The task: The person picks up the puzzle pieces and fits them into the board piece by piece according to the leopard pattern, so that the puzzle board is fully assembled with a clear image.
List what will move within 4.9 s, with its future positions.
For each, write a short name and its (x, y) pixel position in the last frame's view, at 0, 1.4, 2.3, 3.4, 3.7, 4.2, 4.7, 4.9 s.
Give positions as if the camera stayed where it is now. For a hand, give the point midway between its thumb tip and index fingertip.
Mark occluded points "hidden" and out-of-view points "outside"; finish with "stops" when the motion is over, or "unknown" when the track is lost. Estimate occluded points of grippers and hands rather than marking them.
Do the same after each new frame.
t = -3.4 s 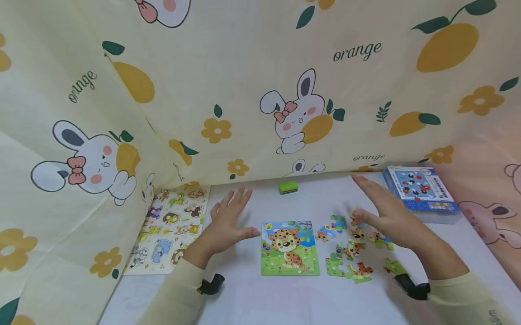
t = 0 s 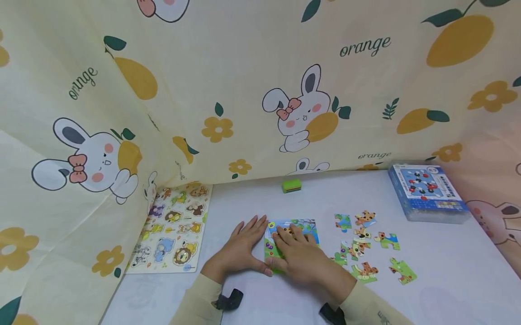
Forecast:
jigsaw piece with spotted leopard forehead: (366, 218) (366, 218) (368, 221) (354, 208) (337, 211) (302, 228) (292, 228) (292, 228)

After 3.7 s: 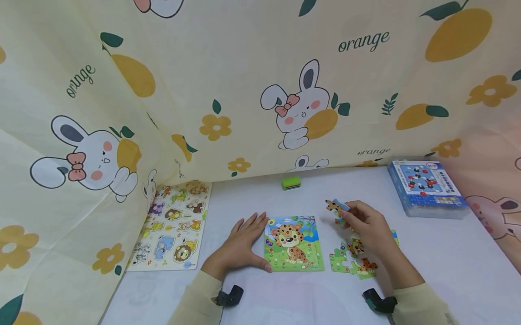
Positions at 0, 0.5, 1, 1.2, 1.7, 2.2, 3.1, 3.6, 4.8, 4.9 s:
jigsaw piece with spotted leopard forehead: (336, 208) (302, 225) (292, 225) stops
right hand: (345, 211) (313, 220) (299, 219) (297, 219) (298, 224) (292, 238) (323, 205) (365, 190) (349, 213) (349, 211)

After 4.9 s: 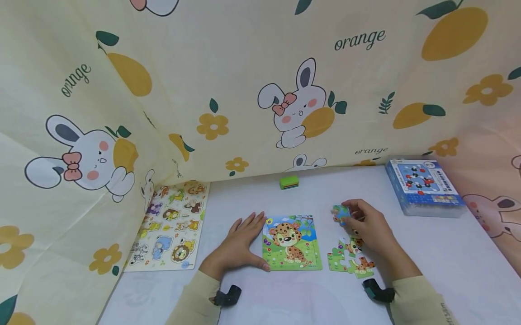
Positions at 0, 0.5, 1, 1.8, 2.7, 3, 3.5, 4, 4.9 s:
jigsaw piece with blue sky and leaves: (340, 213) (323, 217) (306, 225) stops
right hand: (347, 210) (331, 210) (313, 219) (314, 212) (369, 201) (373, 206) (346, 242) (344, 246) (351, 249)

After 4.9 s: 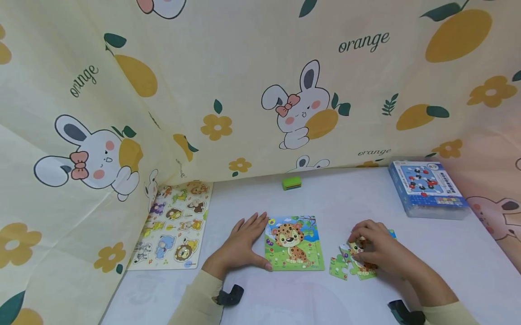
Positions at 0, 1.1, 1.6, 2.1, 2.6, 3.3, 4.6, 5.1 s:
green jigsaw piece with purple flowers: (349, 250) (306, 248) (282, 244) (276, 241) stops
right hand: (353, 250) (317, 242) (294, 242) (289, 241) (287, 242) (300, 234) (375, 220) (364, 236)

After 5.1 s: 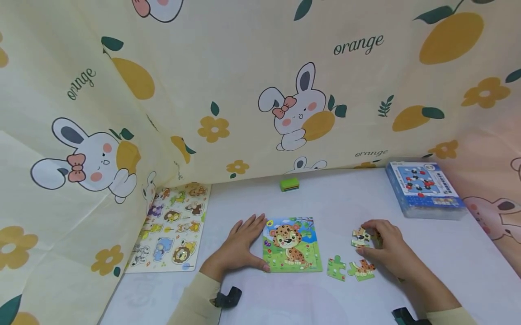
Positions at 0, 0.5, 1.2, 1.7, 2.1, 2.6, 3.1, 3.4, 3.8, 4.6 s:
jigsaw piece with leopard face: (361, 237) (353, 233) (332, 238) (300, 243) (290, 240) stops
right hand: (362, 236) (355, 232) (337, 235) (312, 240) (299, 238) (300, 235) (300, 234) (302, 233) (330, 226) (407, 209)

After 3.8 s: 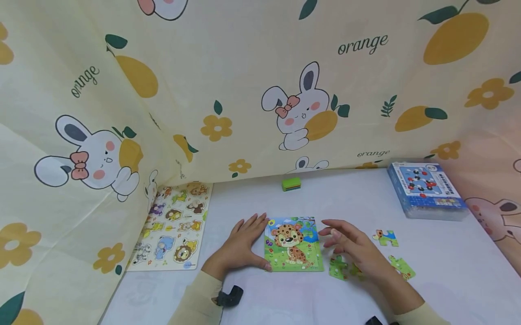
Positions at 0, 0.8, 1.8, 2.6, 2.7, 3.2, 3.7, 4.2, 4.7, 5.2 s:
jigsaw piece with blue and green landscape: (387, 237) (387, 237) (387, 238) (386, 238) (386, 238) (373, 233) (339, 240) (311, 240) stops
right hand: (332, 225) (409, 210) (383, 238) (384, 237) (384, 236) (377, 228) (348, 234) (323, 236) (316, 235) (309, 245)

